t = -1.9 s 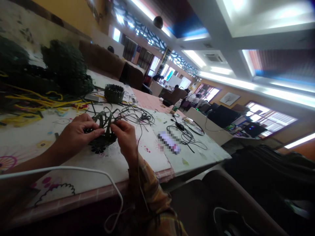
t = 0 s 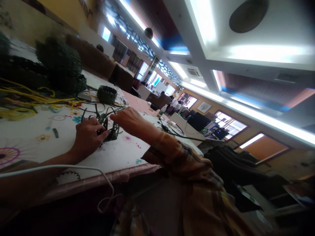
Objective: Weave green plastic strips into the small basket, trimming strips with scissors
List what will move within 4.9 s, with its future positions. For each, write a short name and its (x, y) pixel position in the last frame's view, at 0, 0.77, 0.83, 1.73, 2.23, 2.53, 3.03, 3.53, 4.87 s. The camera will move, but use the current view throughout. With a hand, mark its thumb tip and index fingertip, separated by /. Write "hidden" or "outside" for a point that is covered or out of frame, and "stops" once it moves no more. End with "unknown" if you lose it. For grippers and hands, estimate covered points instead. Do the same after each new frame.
small unfinished green woven basket: (109, 130) (102, 128) (101, 127) (108, 131) (113, 134) (114, 135) (111, 131) stops
right hand: (119, 119)/(115, 122) (109, 134)/(111, 136) (108, 135)/(111, 136) (111, 112)/(112, 117) (107, 112)/(110, 119) (95, 112)/(100, 120) (116, 113)/(118, 118) (115, 113)/(116, 117) (110, 116)/(108, 120)

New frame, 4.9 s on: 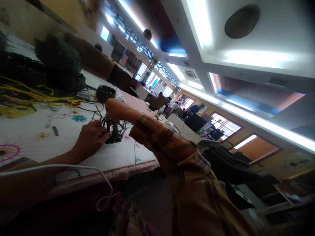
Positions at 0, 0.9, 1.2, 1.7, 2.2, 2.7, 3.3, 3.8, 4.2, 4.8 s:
small unfinished green woven basket: (113, 132) (102, 136) (108, 134) (108, 137) (110, 136) (112, 137) (113, 139) (112, 139) (111, 138) (107, 135)
right hand: (110, 115)/(109, 119) (104, 124)/(104, 129) (128, 124)/(131, 128) (128, 128)/(128, 133) (128, 131)/(125, 133) (128, 133)/(126, 135) (108, 123)/(114, 127) (126, 125)/(128, 126) (125, 125)/(126, 127) (123, 124)/(124, 127)

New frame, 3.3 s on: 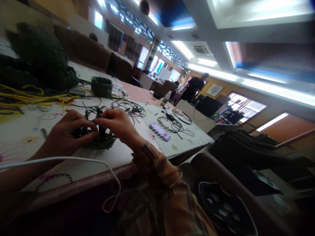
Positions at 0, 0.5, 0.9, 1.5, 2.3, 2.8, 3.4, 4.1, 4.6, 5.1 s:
small unfinished green woven basket: (101, 138) (100, 138) (100, 137) (95, 134) (94, 134) (94, 136) (98, 139) (102, 140) stops
left hand: (97, 130)/(96, 128) (97, 129)/(94, 129) (95, 126)/(91, 127) (88, 120)/(84, 122) (88, 119)/(84, 120) (88, 120)/(90, 121) (99, 138)/(98, 129) (101, 131)/(99, 130) (102, 131)/(97, 134) (101, 133)/(94, 136)
right hand: (92, 119)/(101, 124) (113, 119)/(119, 121) (114, 120)/(118, 122) (111, 119)/(115, 122) (109, 114)/(109, 119) (102, 119)/(103, 126) (108, 132)/(108, 137) (110, 136)/(106, 139) (116, 133)/(118, 126) (110, 135)/(107, 133)

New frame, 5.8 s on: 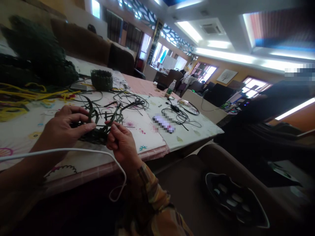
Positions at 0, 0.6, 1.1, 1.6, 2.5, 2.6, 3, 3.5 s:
left hand: (94, 123)/(89, 124) (88, 120)/(91, 128) (87, 127)/(93, 126) (90, 127)/(93, 128) (89, 124)/(90, 128) (88, 122)/(87, 129) (87, 124)/(89, 126) (97, 130)/(94, 130)
right hand: (110, 124)/(107, 123) (112, 124)/(109, 124) (112, 124)/(110, 125) (112, 124)/(110, 125) (110, 121)/(107, 124) (111, 122)/(108, 124) (111, 122)/(108, 124) (113, 116)/(111, 119)

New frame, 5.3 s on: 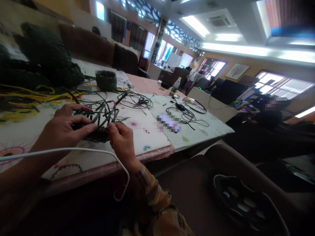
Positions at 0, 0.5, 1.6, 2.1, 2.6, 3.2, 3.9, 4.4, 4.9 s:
small unfinished green woven basket: (99, 131) (97, 130) (94, 127) (97, 126) (107, 121) (102, 122) stops
left hand: (95, 123)/(90, 127) (93, 122)/(91, 124) (92, 119)/(89, 121) (94, 118)/(96, 117) (95, 117)/(95, 112) (94, 122)/(94, 109) (99, 126)/(94, 112) (98, 126)/(93, 115) (101, 129)/(92, 117)

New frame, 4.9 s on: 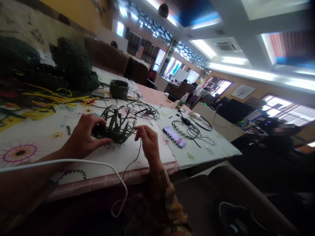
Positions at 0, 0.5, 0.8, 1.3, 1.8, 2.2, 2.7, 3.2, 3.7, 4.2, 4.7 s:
small unfinished green woven basket: (114, 130) (112, 134) (114, 136) (115, 135) (116, 136) (122, 136) (116, 135) (109, 135) (105, 137) (102, 137) (100, 133)
left hand: (112, 138)/(105, 124) (113, 144)/(109, 127) (107, 134)/(110, 126) (107, 134)/(112, 130) (113, 132)/(113, 131) (119, 138)/(116, 137) unknown
right hand: (139, 127)/(133, 130) (124, 134)/(122, 135) (124, 133)/(122, 137) (123, 132)/(123, 138) (124, 133)/(125, 137) (136, 125)/(136, 129) (91, 133)/(94, 132) (128, 138)/(134, 144) (124, 136)/(121, 129) (117, 139)/(111, 133) (116, 136)/(109, 132)

